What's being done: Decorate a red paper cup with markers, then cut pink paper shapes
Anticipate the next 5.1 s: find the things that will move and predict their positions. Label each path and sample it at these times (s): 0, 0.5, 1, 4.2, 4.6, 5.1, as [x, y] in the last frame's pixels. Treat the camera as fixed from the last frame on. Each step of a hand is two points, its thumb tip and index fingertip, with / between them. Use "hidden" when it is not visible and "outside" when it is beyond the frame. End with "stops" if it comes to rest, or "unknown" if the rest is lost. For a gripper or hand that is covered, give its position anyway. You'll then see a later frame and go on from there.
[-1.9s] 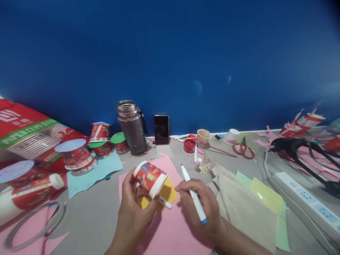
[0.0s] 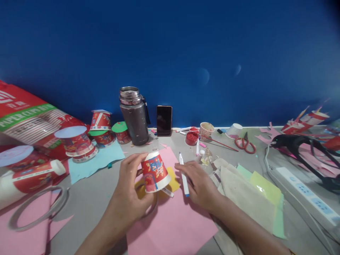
red patterned paper cup: [156, 172] [139, 152] [139, 154] [147, 162] [156, 170] [156, 174]
white marker with blue end: [184, 176] [176, 173] [173, 172] stops
white marker with red tip: [167, 192] [167, 192] [167, 192] [198, 121] [180, 171] [174, 187]
left hand: [152, 184]/[150, 156] [145, 161]/[127, 136] [140, 165]/[126, 145] [150, 172]/[142, 148] [153, 182]/[152, 155] [160, 180]/[156, 157]
right hand: [185, 180]/[175, 168] [182, 175]/[172, 172] [168, 188]/[167, 188] [199, 124]/[195, 129] [191, 164]/[192, 168] [186, 180]/[185, 180]

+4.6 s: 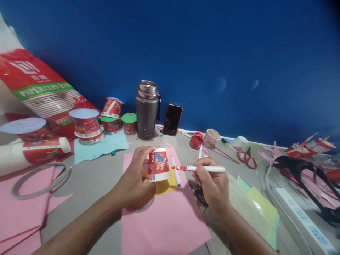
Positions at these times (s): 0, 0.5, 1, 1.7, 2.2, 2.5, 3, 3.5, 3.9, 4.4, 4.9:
white marker with red tip: [199, 169] [194, 182] [199, 175] [199, 181] [194, 185] [193, 185] [193, 184] [192, 184] [192, 186] [194, 183] [193, 183]
left hand: [154, 177]/[157, 150] [161, 176]/[161, 152] [164, 186]/[158, 151] [166, 183]/[161, 150] stops
right hand: [196, 166]/[194, 170] [189, 181]/[188, 181] [195, 172]/[193, 176] [191, 179]/[190, 181] [188, 181]/[184, 186] [187, 181]/[185, 186] [187, 181]/[184, 186] [186, 181]/[184, 186] [186, 183]/[183, 187] [190, 180]/[187, 185] [190, 179]/[187, 185]

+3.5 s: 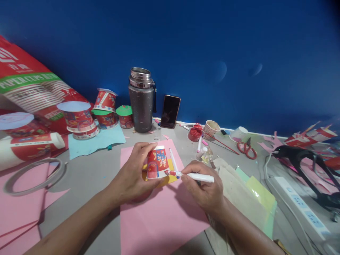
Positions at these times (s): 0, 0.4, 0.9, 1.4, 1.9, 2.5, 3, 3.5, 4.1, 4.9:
left hand: [165, 175]/[159, 145] [166, 176]/[159, 145] [165, 176]/[159, 145] [166, 176]/[159, 146] [166, 176]/[159, 146] [167, 177]/[160, 145] [167, 177]/[160, 146] [167, 176]/[161, 146] [155, 174]/[158, 145] [158, 176]/[158, 146]

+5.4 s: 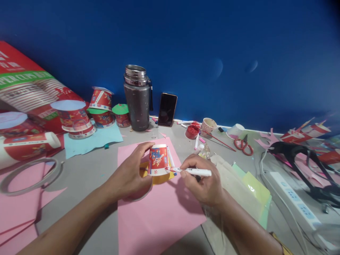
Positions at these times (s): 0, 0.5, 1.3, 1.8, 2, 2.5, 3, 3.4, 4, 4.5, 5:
red patterned paper cup: [159, 160] [159, 160] [158, 160] [159, 160] [159, 160] [159, 160] [159, 160] [159, 157] [162, 159] [162, 167] [156, 161]
white marker with red tip: [189, 171] [189, 172] [190, 170] [191, 170] [189, 170] [189, 171] [190, 170] [196, 163] [186, 149] [178, 154] [193, 177]
left hand: [154, 173]/[155, 145] [155, 173]/[155, 145] [154, 172]/[154, 145] [153, 172]/[155, 145] [153, 172]/[154, 144] [152, 172]/[155, 145] [154, 173]/[155, 145] [150, 170]/[154, 142] [159, 175]/[159, 143] [156, 184]/[161, 145] [160, 173]/[157, 145]
right hand: [185, 170]/[182, 174] [184, 171]/[182, 175] [185, 170]/[184, 175] [186, 169]/[184, 174] [185, 170]/[184, 174] [185, 171]/[183, 175] [185, 170]/[183, 174] [190, 163]/[187, 164] [168, 180]/[178, 145] [164, 192]/[169, 151] [185, 176]/[177, 173]

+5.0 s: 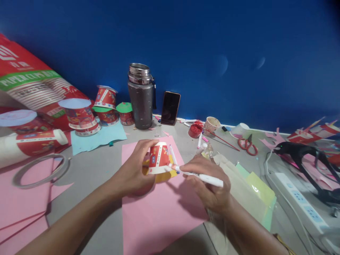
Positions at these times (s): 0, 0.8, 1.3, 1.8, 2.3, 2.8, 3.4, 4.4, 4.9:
white marker with red tip: [197, 176] [186, 180] [187, 178] [189, 177] [190, 177] [188, 179] [188, 177] [195, 171] [195, 170]
right hand: [188, 174]/[180, 171] [180, 178]/[175, 182] [181, 176]/[175, 181] [183, 174]/[178, 180] [184, 173]/[181, 182] [182, 175]/[179, 183] [182, 173]/[179, 181] [191, 166]/[186, 173] [190, 166]/[186, 173]

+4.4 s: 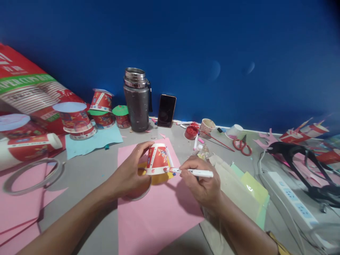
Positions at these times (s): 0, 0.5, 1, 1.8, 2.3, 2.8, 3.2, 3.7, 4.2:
white marker with red tip: [190, 172] [190, 172] [190, 172] [190, 169] [191, 170] [195, 168] [191, 169] stops

